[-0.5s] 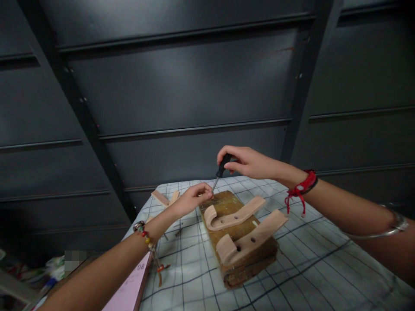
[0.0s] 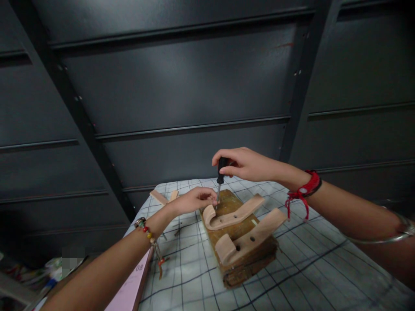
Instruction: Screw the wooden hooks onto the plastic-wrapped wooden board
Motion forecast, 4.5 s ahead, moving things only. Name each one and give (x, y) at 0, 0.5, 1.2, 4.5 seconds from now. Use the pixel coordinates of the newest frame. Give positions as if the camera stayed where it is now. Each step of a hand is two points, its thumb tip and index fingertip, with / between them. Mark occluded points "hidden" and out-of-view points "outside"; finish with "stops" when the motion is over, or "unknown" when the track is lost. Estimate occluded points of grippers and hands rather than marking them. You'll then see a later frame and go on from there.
black-handled screwdriver: (220, 179) (220, 188) (220, 194) (219, 196)
small metal screw: (217, 206) (222, 218) (221, 220) (217, 212)
left hand: (219, 203)/(222, 200) (221, 213)/(226, 211) (221, 221)/(221, 221) unknown
right hand: (220, 172)/(213, 169) (217, 180)/(211, 180) (217, 186)/(212, 186) (219, 190)/(204, 186)

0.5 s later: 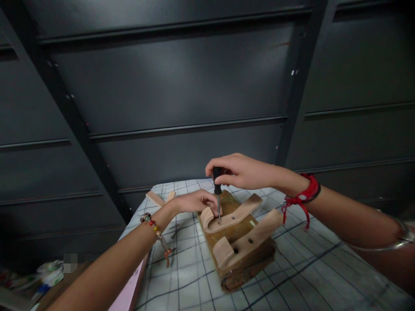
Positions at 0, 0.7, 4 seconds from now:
black-handled screwdriver: (218, 189) (218, 195) (217, 198)
left hand: (218, 214)/(224, 212) (219, 223)/(219, 223) unknown
right hand: (215, 181)/(208, 181) (214, 187)/(209, 187) (216, 191)/(202, 187)

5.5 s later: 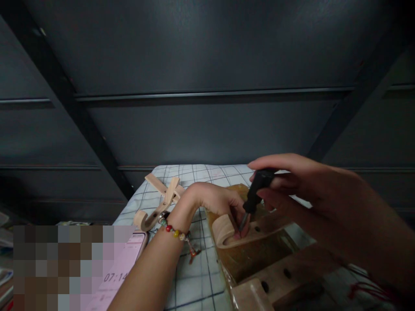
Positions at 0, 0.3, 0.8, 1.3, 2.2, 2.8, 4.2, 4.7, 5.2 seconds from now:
black-handled screwdriver: (250, 205) (252, 206) (251, 206) (252, 207) (250, 210) (257, 214) (254, 210) stops
left hand: (237, 240)/(242, 238) (236, 241)/(243, 239) (236, 241)/(242, 239) (238, 242)/(243, 237) (239, 237)/(244, 229) (236, 241)/(242, 236) (238, 235)/(244, 231) (238, 244)/(242, 237) (238, 240)/(244, 237)
right hand: (260, 186)/(244, 171) (251, 188)/(246, 177) (250, 188)/(244, 178) (261, 189)/(240, 180) (251, 195)/(243, 186) (251, 199)/(266, 196) (245, 204)/(245, 185) (242, 204)/(252, 206) (253, 193)/(250, 188)

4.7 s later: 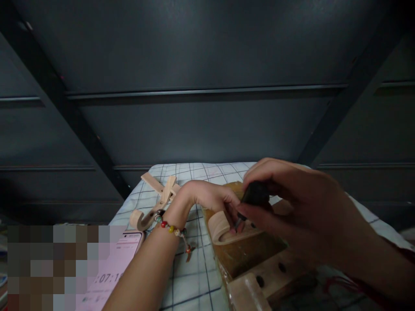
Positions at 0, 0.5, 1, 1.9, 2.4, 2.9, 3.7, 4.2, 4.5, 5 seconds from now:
black-handled screwdriver: (248, 207) (248, 206) (245, 203) (247, 206) (249, 204) (247, 203) (241, 201) (247, 206) (244, 203) (244, 201)
left hand: (234, 241)/(238, 234) (233, 237)/(240, 234) (232, 237)/(239, 235) (231, 238)/(239, 235) (231, 235)/(242, 232) (230, 232)/(238, 227) (230, 233)/(242, 232) stops
right hand: (236, 201)/(246, 203) (247, 190)/(245, 185) (257, 188)/(230, 173) (242, 191)/(251, 197) (253, 186)/(253, 177) (258, 184)/(236, 176) (248, 184)/(228, 169) (239, 190)/(245, 180) (252, 186)/(228, 171) (244, 188)/(239, 170)

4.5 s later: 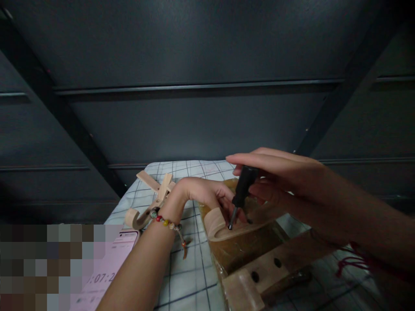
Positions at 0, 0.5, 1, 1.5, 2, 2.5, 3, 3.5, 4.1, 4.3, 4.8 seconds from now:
right hand: (247, 182)/(223, 167) (239, 185)/(234, 166) (244, 183)/(257, 176) (259, 178)/(236, 174) (247, 181)/(254, 178) (257, 177)/(243, 174) (247, 180)/(256, 173) (252, 191)/(248, 186) (252, 181)/(236, 168) (255, 180)/(243, 175) (240, 182)/(243, 179)

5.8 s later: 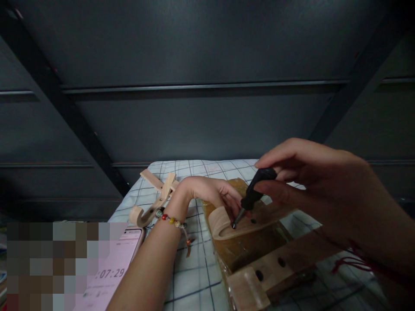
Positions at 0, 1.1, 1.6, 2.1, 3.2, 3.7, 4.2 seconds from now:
left hand: (228, 226)/(250, 220) (229, 226)/(247, 223) (230, 228)/(244, 222) (229, 226)/(249, 221) (229, 227)/(243, 222) (229, 226)/(250, 223) (229, 227)/(241, 221)
right hand: (251, 181)/(256, 177) (268, 182)/(244, 176) (245, 192)/(246, 182) (248, 181)/(243, 174) (254, 187)/(252, 186) (257, 185)/(244, 176) (247, 188)/(254, 182)

